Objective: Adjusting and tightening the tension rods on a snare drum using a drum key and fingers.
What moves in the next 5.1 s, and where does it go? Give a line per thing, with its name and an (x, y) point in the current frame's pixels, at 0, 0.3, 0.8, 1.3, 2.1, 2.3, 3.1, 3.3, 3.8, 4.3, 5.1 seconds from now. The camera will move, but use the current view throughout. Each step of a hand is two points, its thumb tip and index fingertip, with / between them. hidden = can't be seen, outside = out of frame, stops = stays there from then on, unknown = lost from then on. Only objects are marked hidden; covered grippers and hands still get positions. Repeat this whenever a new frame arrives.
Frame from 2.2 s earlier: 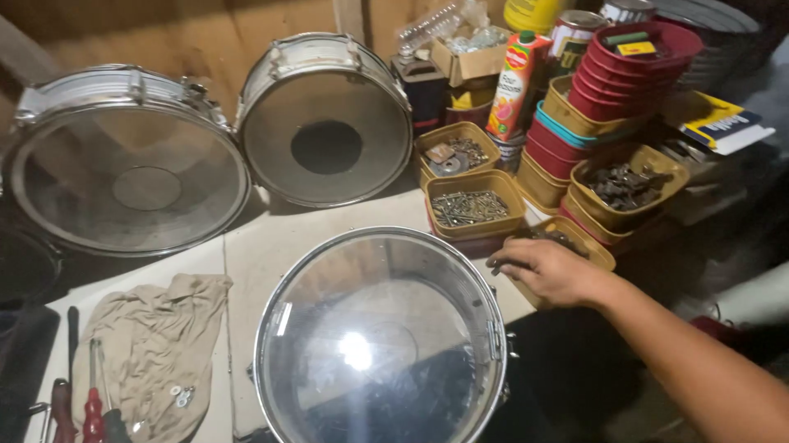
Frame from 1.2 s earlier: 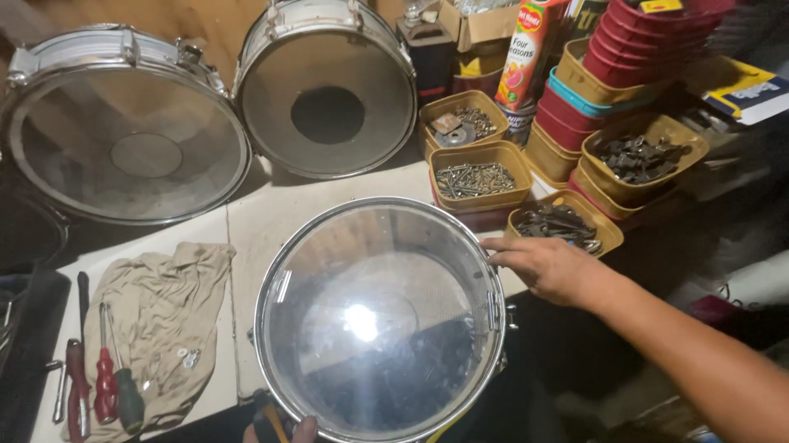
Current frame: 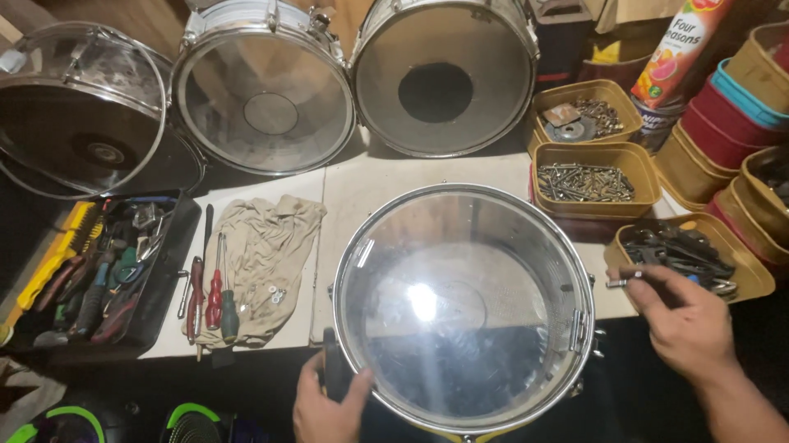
snare drum with clear head and yellow shell: (462, 310) (465, 308) (467, 299) (462, 313) (460, 303) (460, 299) (451, 318) (454, 315) (445, 314) stops
small metal drum key: (624, 279) (578, 230) (598, 270) (597, 397) (512, 171) (502, 178) (484, 188) (461, 187) stops
pliers with yellow and black handles: (334, 365) (365, 420) (344, 359) (330, 251) (297, 312) (331, 354) (338, 237) (323, 281) (324, 330) stops
left hand: (366, 374)/(329, 356) (401, 416)/(365, 399) (379, 375)/(349, 349) (333, 276)/(343, 268) (318, 316)/(304, 317) (354, 361)/(337, 349) (330, 262)/(324, 233) (321, 307)/(315, 279) (337, 319)/(321, 309) (337, 318)/(325, 306) (322, 317)/(314, 307)
right hand: (631, 280)/(618, 272) (592, 226)/(585, 220) (608, 262)/(600, 252) (601, 389)/(584, 387) (517, 173)/(512, 169) (508, 173)/(503, 167) (491, 192)/(475, 180) (470, 192)/(452, 179) (479, 199)/(465, 206) (480, 176)/(447, 176) (460, 197)/(466, 185)

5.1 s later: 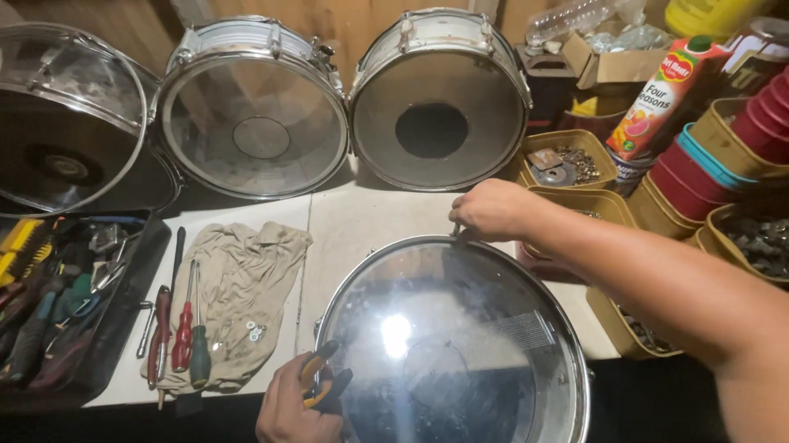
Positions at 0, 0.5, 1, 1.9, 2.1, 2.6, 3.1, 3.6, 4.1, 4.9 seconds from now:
small metal drum key: (456, 229) (459, 225) (451, 230) (458, 228) (459, 227) (487, 225) (489, 223) (498, 221) hidden hidden
pliers with yellow and black handles: (320, 378) (321, 376) (319, 377) (321, 378) (320, 375) (325, 322) (309, 292) (498, 167) (540, 173) (532, 181)
left hand: (320, 365)/(313, 355) (332, 369)/(314, 353) (344, 362)/(316, 353) (331, 373)/(321, 351) (343, 360)/(313, 354) (335, 347)/(325, 321) (317, 293)/(294, 283) (501, 185)/(508, 173) (554, 193)/(553, 178) (548, 194)/(536, 163)
right hand: (459, 238)/(464, 225) (476, 221)/(442, 216) (439, 223)/(469, 224) (442, 216)/(474, 236) (464, 242)/(443, 218) (506, 225)/(476, 215) (513, 217)/(498, 201) (491, 226)/(481, 193) (530, 213)/(530, 194) (518, 227)/(527, 216)

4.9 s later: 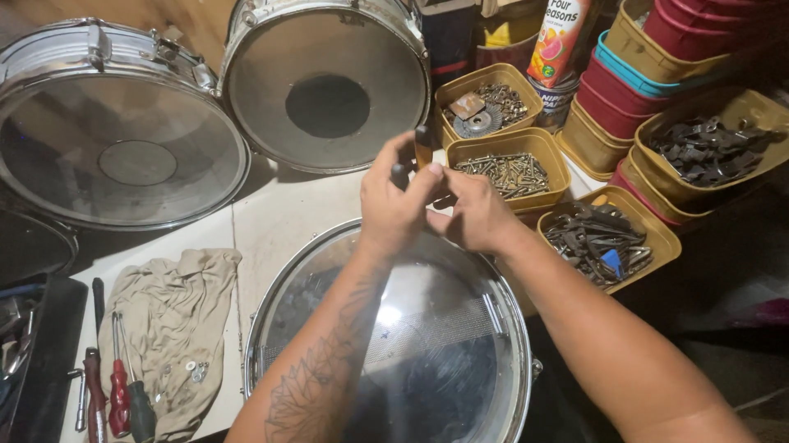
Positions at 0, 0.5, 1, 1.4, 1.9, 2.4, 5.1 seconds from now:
left hand: (434, 170)/(418, 135) (434, 149)/(442, 129) (436, 143)/(437, 132) (437, 148)/(438, 134) (438, 165)/(449, 125) (442, 172)/(443, 142) unknown
right hand: (422, 208)/(428, 194) (435, 214)/(435, 207) (428, 212)/(431, 209) (426, 219)/(440, 217) (443, 220)/(443, 211) (444, 225)/(447, 221) (399, 209)/(410, 203)

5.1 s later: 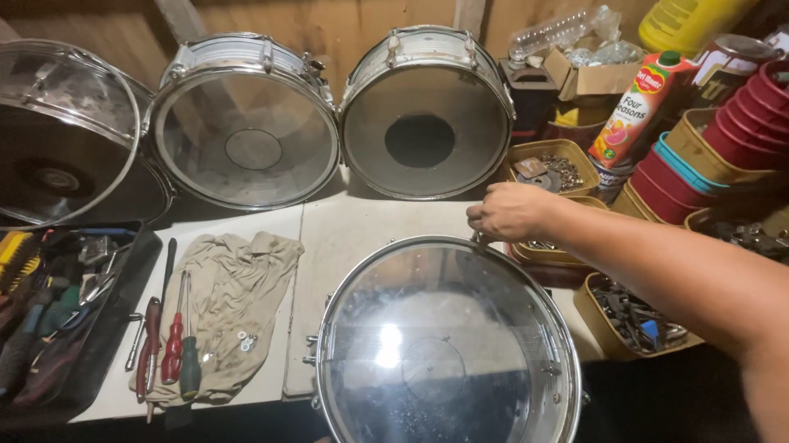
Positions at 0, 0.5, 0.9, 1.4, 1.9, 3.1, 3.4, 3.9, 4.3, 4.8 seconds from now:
snare drum with clear head and yellow shell: hidden hidden hidden (400, 337) (403, 338) (403, 337) (403, 338) (405, 335) (409, 332) (413, 327)
small metal drum key: (477, 234) (477, 233) (477, 230) (485, 242) (492, 237) (491, 231) (493, 240) (488, 240) (486, 217) hidden
right hand: (477, 232)/(486, 230) (467, 230)/(472, 218) (486, 224)/(480, 223) (478, 247)/(498, 236) (506, 222)/(501, 218) (489, 242)/(489, 226) (501, 244)/(483, 229) (476, 225)/(507, 245) (470, 228)/(485, 234) (406, 353)/(425, 349)

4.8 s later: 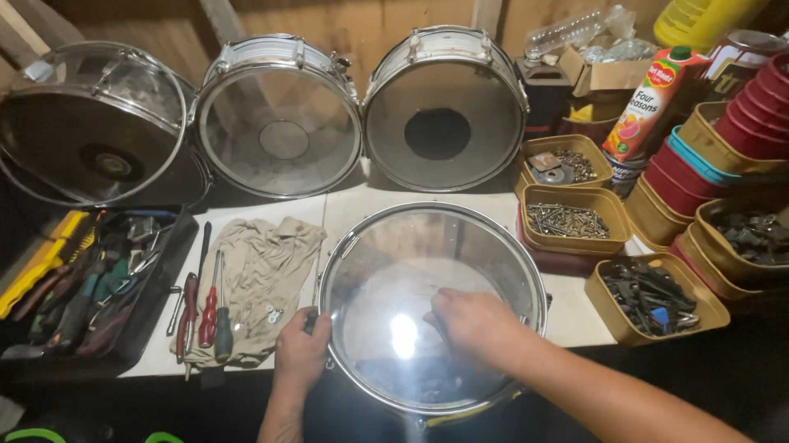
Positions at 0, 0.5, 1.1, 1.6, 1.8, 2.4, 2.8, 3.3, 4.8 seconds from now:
snare drum with clear head and yellow shell: (432, 310) (430, 312) (421, 310) (422, 312) (430, 311) (438, 294) (446, 292) (449, 277) (450, 274)
small metal drum key: hidden hidden (561, 421) (543, 414) (562, 387) (569, 362) (574, 345) (582, 316) (565, 364)
pliers with yellow and black handles: (309, 322) (309, 324) (305, 322) (302, 336) (321, 358) (360, 420) (367, 404) (387, 387) (323, 368)
left hand: (325, 317)/(320, 315) (325, 317)/(319, 315) (320, 317)/(313, 314) (320, 326)/(310, 323) (337, 348)/(327, 351) (366, 362)/(367, 365) (364, 353)/(375, 334) (390, 333)/(392, 306) (341, 359)/(347, 352)
right hand: (427, 320)/(444, 319) (458, 386)/(470, 395) (540, 418)/(549, 439) (508, 401)/(525, 415) (531, 374)/(537, 380) (523, 346)/(549, 376) (552, 320)/(547, 337) (541, 310)/(526, 299) (533, 364)/(528, 365)

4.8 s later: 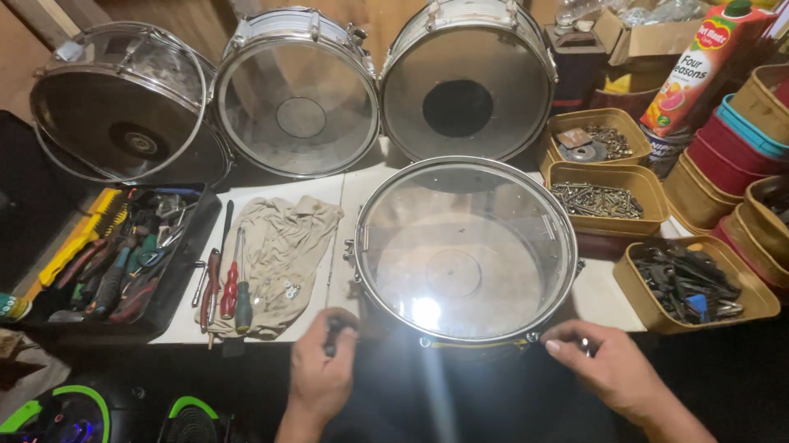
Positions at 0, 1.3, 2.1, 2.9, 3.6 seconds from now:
small metal drum key: (584, 346) (592, 196) (573, 204) (575, 202) hidden
left hand: (350, 331)/(357, 324) (349, 223)/(354, 214) (370, 240)/(367, 238) stops
right hand: (549, 344)/(544, 346) (571, 185)/(565, 188) (559, 191)/(555, 196) (562, 190)/(558, 196) (551, 225)/(564, 233)

